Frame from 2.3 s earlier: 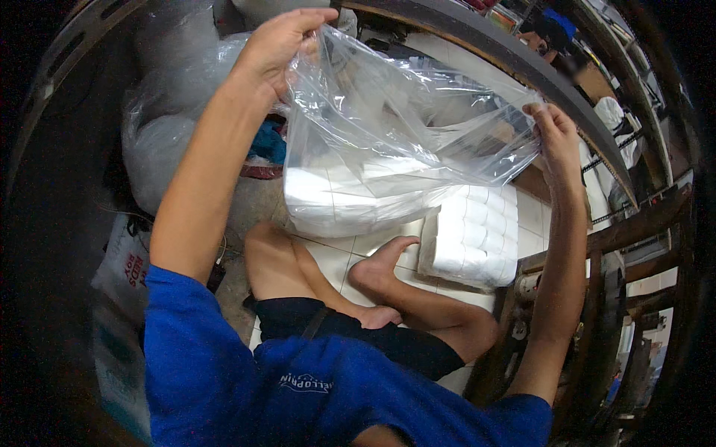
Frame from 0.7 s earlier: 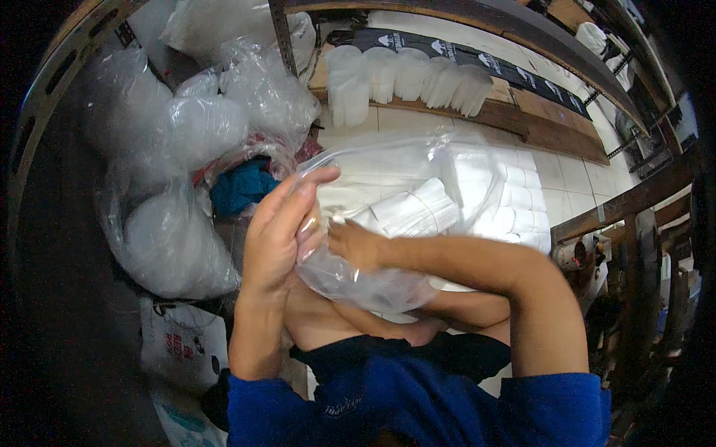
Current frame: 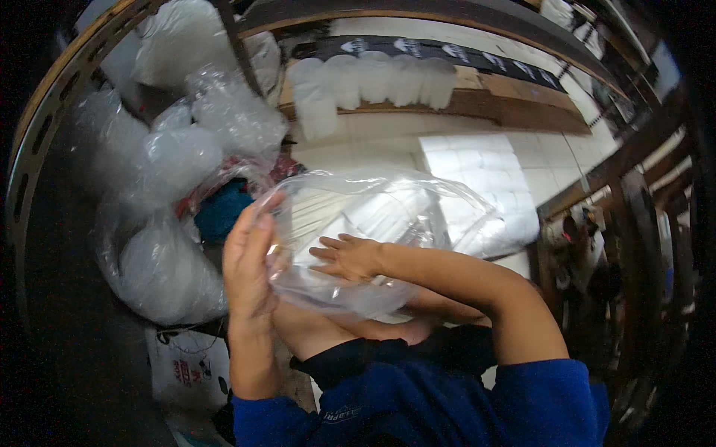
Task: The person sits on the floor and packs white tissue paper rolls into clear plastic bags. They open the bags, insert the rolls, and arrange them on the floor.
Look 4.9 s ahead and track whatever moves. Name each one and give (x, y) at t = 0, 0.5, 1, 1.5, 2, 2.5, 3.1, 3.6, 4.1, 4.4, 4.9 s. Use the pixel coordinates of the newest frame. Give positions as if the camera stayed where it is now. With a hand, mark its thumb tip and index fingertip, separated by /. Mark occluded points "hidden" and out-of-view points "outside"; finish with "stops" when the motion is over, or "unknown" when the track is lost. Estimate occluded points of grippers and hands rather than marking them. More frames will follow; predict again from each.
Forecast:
large clear plastic bag with white rolls: (369, 240) (340, 205) (342, 196) (344, 199) (385, 265) (395, 281) stops
white rubber-banded roll: (317, 115) (317, 115) (317, 115) (317, 115) (317, 115) (317, 115) (333, 121) (353, 124) (374, 139) (369, 139) (365, 133)
left hand: (270, 216)/(284, 198) (256, 194)/(268, 182) (278, 177)/(276, 176) (304, 204)/(311, 205) (351, 288)/(367, 278) (298, 137)/(297, 135) (335, 134)/(313, 107) (352, 142)/(330, 125) (375, 160)/(351, 136) (372, 177)/(346, 148) (376, 179)/(355, 155)
right hand: (338, 277)/(317, 266) (397, 329)/(388, 311) (467, 316)/(466, 290) (469, 187)/(484, 144) (376, 114)/(370, 93) (332, 111)/(311, 83) (348, 123)/(338, 99) (363, 125)/(378, 108) (374, 133)/(389, 134) (359, 143)/(387, 131) (349, 150)/(385, 124)

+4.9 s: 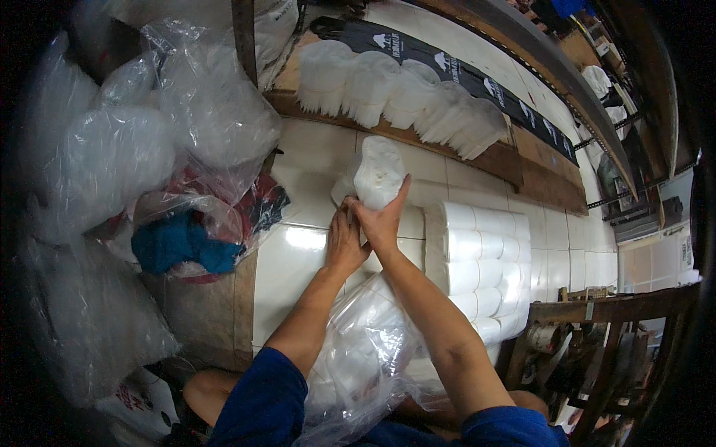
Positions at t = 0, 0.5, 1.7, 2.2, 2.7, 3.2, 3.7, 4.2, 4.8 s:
large clear plastic bag with white rolls: (360, 358) (360, 358) (337, 307) (328, 305) (395, 307) (374, 338) (370, 311) (356, 310) (365, 311)
white rubber-banded roll: (375, 174) (382, 191) (509, 267) (522, 338) (402, 425) (406, 303) (384, 267) (377, 288) (376, 307)
left hand: (371, 239)/(355, 201) (342, 201)/(333, 187) outside/(410, 415) (417, 435)/(411, 416) outside outside outside outside outside
right hand: (353, 201)/(409, 178) (392, 187)/(413, 181) (541, 296)/(523, 266) (522, 372)/(507, 357) (443, 436)/(414, 429) (446, 332)/(433, 311) (418, 282)/(428, 259) (433, 305)/(449, 288) (356, 349)/(342, 324)

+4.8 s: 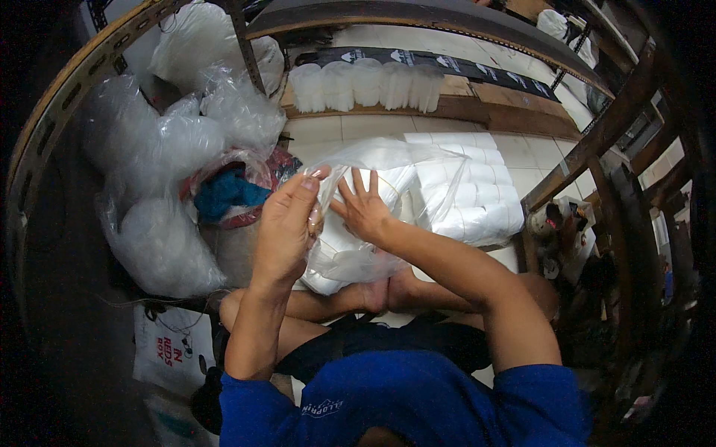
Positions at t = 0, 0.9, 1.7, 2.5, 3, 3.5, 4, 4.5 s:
large clear plastic bag with white rolls: (364, 218) (370, 209) (342, 204) (326, 185) (327, 183) (338, 204) (337, 231) (331, 236)
white rubber-banded roll: (364, 201) (371, 188) (360, 186) (328, 176) (324, 166) (347, 185) (340, 203) (345, 202)
left hand: (311, 178)/(331, 175) (321, 189)/(339, 185) (270, 192)/(268, 167) (250, 177)/(255, 183) (275, 133)/(276, 137) (293, 244)/(304, 249) (301, 312)/(298, 309) (330, 308)/(323, 311)
right hand: (346, 218)/(329, 192) (343, 213)/(333, 198) (418, 102)/(419, 98) (360, 56)/(364, 59) (328, 59)/(326, 63) (329, 64)/(324, 68) (314, 78)/(310, 86) (300, 87)/(294, 94)

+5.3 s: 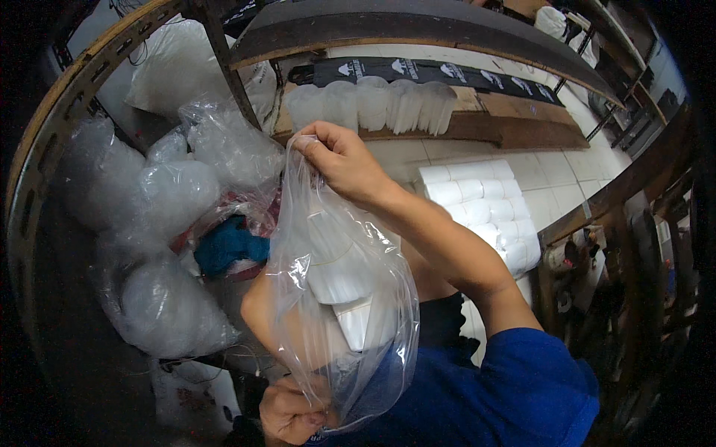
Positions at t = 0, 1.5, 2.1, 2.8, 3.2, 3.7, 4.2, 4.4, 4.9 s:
large clear plastic bag with white rolls: (341, 285) (342, 261) stops
white rubber-banded roll: (341, 259) (337, 224) stops
white rubber-banded roll: (437, 107) (437, 107) (436, 109) (441, 118) (455, 113) (399, 151) (427, 324) (389, 240) (440, 218)
left hand: (318, 421)/(321, 407) (304, 219)/(281, 217) (293, 224)/(280, 220) (271, 227)/(262, 222) (279, 171)/(278, 166) (163, 225)/(247, 156) (264, 337)/(306, 273) (299, 319)/(328, 258) (429, 288)/(332, 224)
right hand: (297, 143)/(292, 150) (427, 104)/(430, 79) (434, 119)/(433, 94) (455, 113)/(450, 100) (484, 131)/(489, 111) (491, 109)/(488, 62) (506, 213)/(371, 73) (502, 39)/(399, 20) (504, 190)/(415, 153)

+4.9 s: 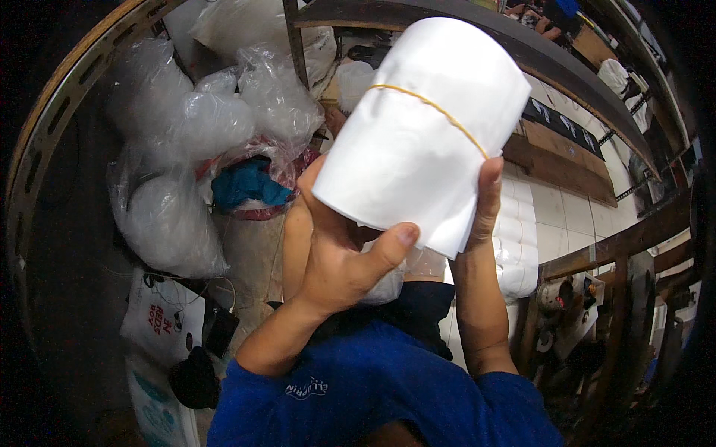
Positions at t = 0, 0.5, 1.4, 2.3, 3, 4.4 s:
large clear plastic bag with white rolls: (397, 274) (397, 274) (361, 224) (367, 212) (348, 227) (363, 228)
white rubber-banded roll: (425, 134) (475, 147) (451, 172) (392, 277) (367, 260) (364, 266)
left hand: (412, 230)/(346, 152) (376, 208)/(343, 152) (363, 279)/(364, 257) (341, 288)/(356, 276) (346, 255)/(345, 238) (416, 323)/(422, 324)
right hand: (503, 165)/(438, 127) (498, 180)/(489, 146) (460, 199)/(484, 164) (401, 281)/(403, 251) (376, 259)/(387, 238) (386, 265)/(390, 232)

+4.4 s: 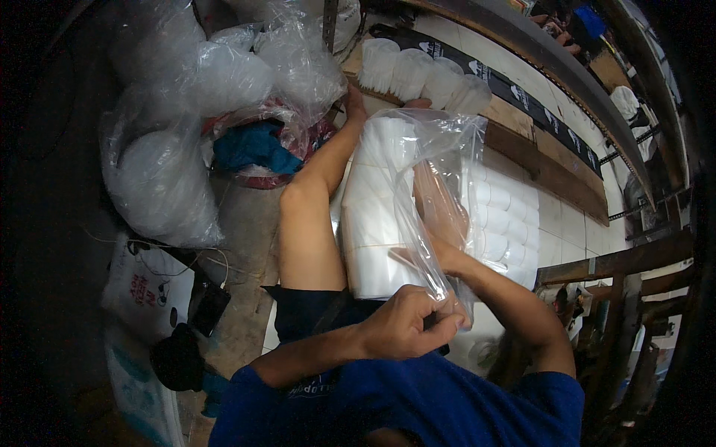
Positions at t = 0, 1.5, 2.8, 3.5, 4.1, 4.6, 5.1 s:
large clear plastic bag with white rolls: (403, 212) (401, 199) (402, 223) (413, 224) stops
white rubber-banded roll: (383, 251) (392, 240) (392, 240) (399, 253) (394, 245) stops
left hand: (456, 319)/(458, 320) (425, 67)/(419, 77) (328, 134)/(336, 126) (386, 222)/(360, 202) (376, 214)/(358, 199) (388, 219)/(365, 200) (360, 231)/(350, 213)
right hand: (399, 252)/(406, 217) (363, 136)/(366, 125) (371, 134)/(375, 124) (379, 148)/(384, 142) (417, 218)/(422, 191) (417, 230)/(421, 211) (422, 254)/(423, 227)

